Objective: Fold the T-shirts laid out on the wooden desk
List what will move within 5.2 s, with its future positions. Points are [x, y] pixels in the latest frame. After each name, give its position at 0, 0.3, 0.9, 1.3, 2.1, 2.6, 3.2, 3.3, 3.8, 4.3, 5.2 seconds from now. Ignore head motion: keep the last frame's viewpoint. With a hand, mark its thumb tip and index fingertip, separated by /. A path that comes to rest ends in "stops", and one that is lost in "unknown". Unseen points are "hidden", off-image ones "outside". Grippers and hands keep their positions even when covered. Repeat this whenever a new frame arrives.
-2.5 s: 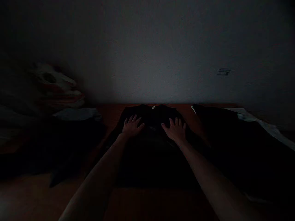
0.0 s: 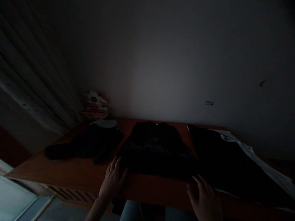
black T-shirt with white neck label: [156, 151] [156, 151] [156, 151] [156, 151] [157, 152] [156, 158] [156, 168] [156, 168] [156, 166] [158, 157] [156, 166]
left hand: [125, 168]/[121, 157] [124, 168]/[121, 159] [122, 167]/[121, 159] [118, 165]/[117, 158] [118, 161]/[117, 156] unknown
right hand: [190, 185]/[194, 177] [190, 184]/[193, 177] [190, 184]/[193, 176] [190, 185]/[192, 179] [193, 176]/[195, 168] unknown

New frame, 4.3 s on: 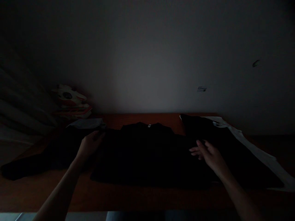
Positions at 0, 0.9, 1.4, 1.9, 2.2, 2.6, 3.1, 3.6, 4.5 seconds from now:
black T-shirt with white neck label: [148, 157] [148, 167] [148, 164] [150, 159] [148, 159] [147, 164] [148, 166] [147, 168] [142, 164]
left hand: [105, 135]/[103, 138] [106, 136]/[104, 138] [110, 134]/[110, 132] [122, 138]/[124, 135] [126, 172]/[127, 158] [123, 176]/[123, 161] [134, 175]/[133, 158] [132, 169]/[132, 156] [116, 143]/[115, 139]
right hand: [197, 142]/[195, 147] [192, 138]/[194, 141] [187, 138]/[183, 137] [179, 145]/[179, 139] [180, 178]/[177, 162] [176, 180]/[177, 167] [162, 175]/[165, 160] [163, 168]/[163, 158] [170, 142]/[173, 138]

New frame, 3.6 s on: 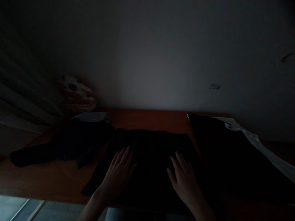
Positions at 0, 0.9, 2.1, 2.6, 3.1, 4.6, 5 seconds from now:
black T-shirt with white neck label: [150, 167] [149, 156] [205, 157] [294, 162] [200, 146] stops
black T-shirt with PAWS print: [74, 141] [74, 141] [74, 141] [74, 141] [74, 141] [63, 145] [67, 145]
left hand: [134, 167]/[135, 153] [119, 138]/[118, 134] [137, 124]/[137, 124] [241, 118]/[237, 110] [153, 142]/[154, 141] [103, 136]/[97, 130] [79, 135]/[79, 136]
right hand: [167, 169]/[167, 158] [175, 142]/[179, 137] [200, 159]/[199, 151] [279, 171]/[288, 170] [216, 171]/[211, 164] [166, 145]/[167, 150] [166, 144]/[167, 149]

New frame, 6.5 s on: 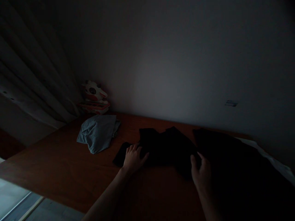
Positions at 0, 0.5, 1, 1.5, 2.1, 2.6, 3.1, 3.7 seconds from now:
black T-shirt with PAWS print: [159, 149] [157, 154] [160, 158] [154, 155] [156, 156] [159, 165] [157, 149] [158, 149]
left hand: [147, 152]/[143, 147] [142, 158]/[147, 152] [140, 155]/[147, 152] [139, 140]/[143, 141] [142, 149]/[139, 136] [150, 164]/[155, 155] unknown
right hand: [192, 156]/[197, 152] [184, 156]/[182, 158] [190, 158]/[193, 155] [161, 198]/[153, 190] [173, 165]/[171, 169] [168, 165]/[169, 159] [198, 159]/[203, 155] [183, 162]/[183, 159]

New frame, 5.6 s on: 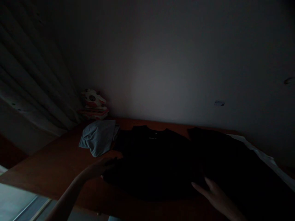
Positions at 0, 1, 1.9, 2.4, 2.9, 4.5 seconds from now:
black T-shirt with PAWS print: hidden [152, 170] [154, 172] [154, 173] [161, 151] [161, 185]

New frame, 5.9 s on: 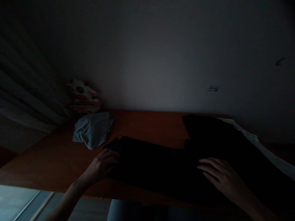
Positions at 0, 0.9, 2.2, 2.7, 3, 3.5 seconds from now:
black T-shirt with PAWS print: [158, 168] [154, 154] [154, 151] stops
right hand: [204, 172]/[197, 168] [178, 123]/[178, 117] [191, 137]/[192, 137] [208, 132]/[210, 133] [218, 136]/[218, 137] [177, 128]/[176, 126]

